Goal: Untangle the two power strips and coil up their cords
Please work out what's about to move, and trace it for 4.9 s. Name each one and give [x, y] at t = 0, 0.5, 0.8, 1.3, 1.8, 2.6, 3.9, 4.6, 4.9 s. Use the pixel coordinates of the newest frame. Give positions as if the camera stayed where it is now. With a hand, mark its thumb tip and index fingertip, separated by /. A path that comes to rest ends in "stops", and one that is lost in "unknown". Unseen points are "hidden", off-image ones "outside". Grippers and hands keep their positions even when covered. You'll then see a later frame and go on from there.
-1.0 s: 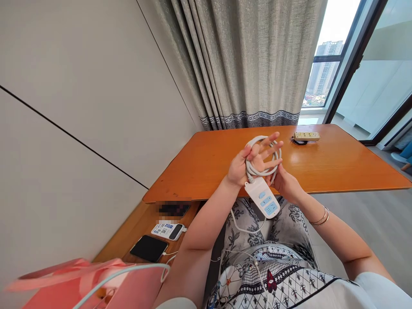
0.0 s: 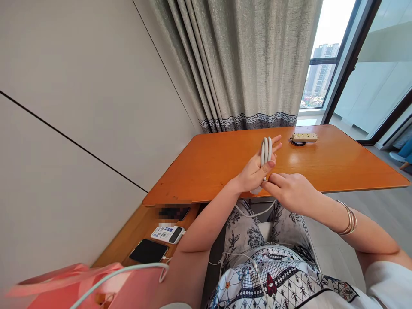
white power strip with blue sockets and cord: [257, 187] [255, 152] [246, 200] [252, 194] [247, 175] [248, 184] [260, 189] [254, 216] [261, 212]
left hand: [276, 161]/[274, 168] [270, 158]/[267, 161] [276, 172]/[269, 182] [221, 127]/[228, 147] [205, 117]/[216, 134] [211, 122]/[221, 139] [272, 159]/[272, 167] [253, 157]/[251, 173] [243, 144]/[246, 164]
right hand: [274, 184]/[264, 185] [273, 199]/[267, 187] [277, 169]/[274, 165] [268, 174]/[265, 170] [287, 165]/[286, 157] unknown

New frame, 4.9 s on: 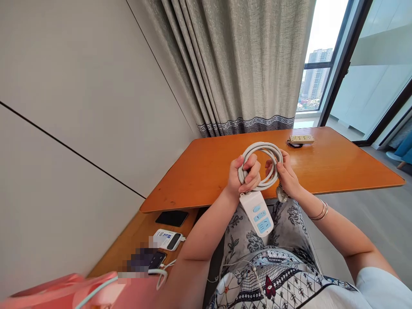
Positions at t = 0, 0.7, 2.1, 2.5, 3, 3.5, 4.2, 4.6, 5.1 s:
white power strip with blue sockets and cord: [257, 214] [263, 200] [266, 209] [273, 210] [283, 208] [289, 189] [290, 184] [288, 179] [286, 176]
left hand: [239, 148]/[242, 167] [260, 167]/[257, 177] [255, 160]/[253, 174] [250, 157]/[248, 167] [252, 155]/[250, 170] [248, 158]/[248, 172] [257, 161]/[254, 174] stops
right hand: [277, 162]/[271, 154] [264, 172]/[263, 169] [271, 174]/[266, 169] [262, 189]/[281, 167] [262, 205]/[274, 178] [280, 193]/[268, 178] [284, 189]/[272, 177] [288, 181]/[276, 173] [286, 177]/[275, 177]

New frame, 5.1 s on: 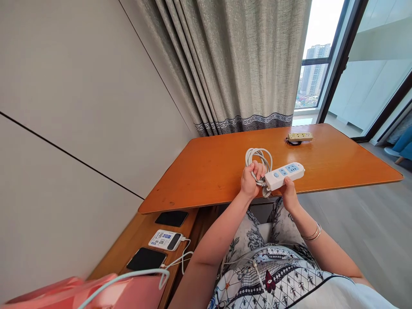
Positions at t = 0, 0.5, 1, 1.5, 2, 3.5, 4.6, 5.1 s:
white power strip with blue sockets and cord: [285, 175] [284, 172] [284, 174] [286, 171] [285, 173] [277, 171] [315, 153] [314, 154]
left hand: [256, 162]/[254, 176] [256, 165]/[255, 178] [251, 164]/[253, 177] [254, 167]/[255, 177] [254, 156]/[263, 167] [261, 161]/[267, 167] [251, 169]/[252, 171] [253, 174]/[255, 175]
right hand: [285, 175]/[274, 175] [280, 174]/[274, 169] [280, 178]/[273, 165] [282, 176]/[277, 165] [282, 181]/[275, 169] [280, 174]/[273, 168] [315, 152]/[313, 156] [314, 153]/[312, 158]

